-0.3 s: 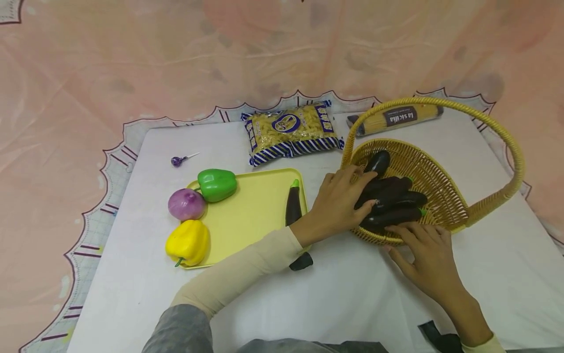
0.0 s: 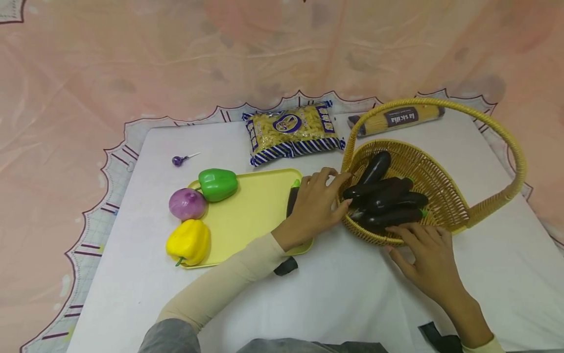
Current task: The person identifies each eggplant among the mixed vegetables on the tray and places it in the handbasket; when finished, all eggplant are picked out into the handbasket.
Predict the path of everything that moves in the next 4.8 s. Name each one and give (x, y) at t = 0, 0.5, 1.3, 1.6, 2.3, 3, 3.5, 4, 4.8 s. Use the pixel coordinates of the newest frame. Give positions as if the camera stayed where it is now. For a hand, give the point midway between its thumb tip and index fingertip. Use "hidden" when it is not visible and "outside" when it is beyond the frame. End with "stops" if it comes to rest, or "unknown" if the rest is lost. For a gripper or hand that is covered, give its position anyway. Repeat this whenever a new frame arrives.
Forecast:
dark purple eggplant with green stem: (293, 206) (294, 208) (297, 212) (296, 212) (278, 203) (273, 195) (273, 195) (276, 192) (289, 188)
left hand: (344, 187) (322, 190) (303, 199) (297, 199) (268, 201) (264, 199) (264, 196) (266, 194) (278, 191)

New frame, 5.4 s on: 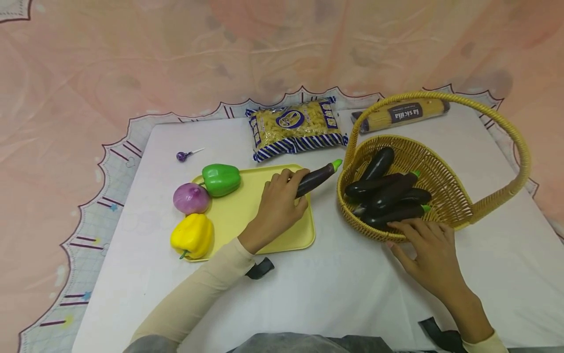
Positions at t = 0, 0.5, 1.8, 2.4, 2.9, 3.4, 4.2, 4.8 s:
dark purple eggplant with green stem: (312, 180) (317, 177) (342, 179) (366, 175) (379, 173) (386, 171) (382, 168) (378, 170)
left hand: (300, 184) (307, 181) (328, 184) (350, 179) (364, 177) (371, 175) (383, 176) unknown

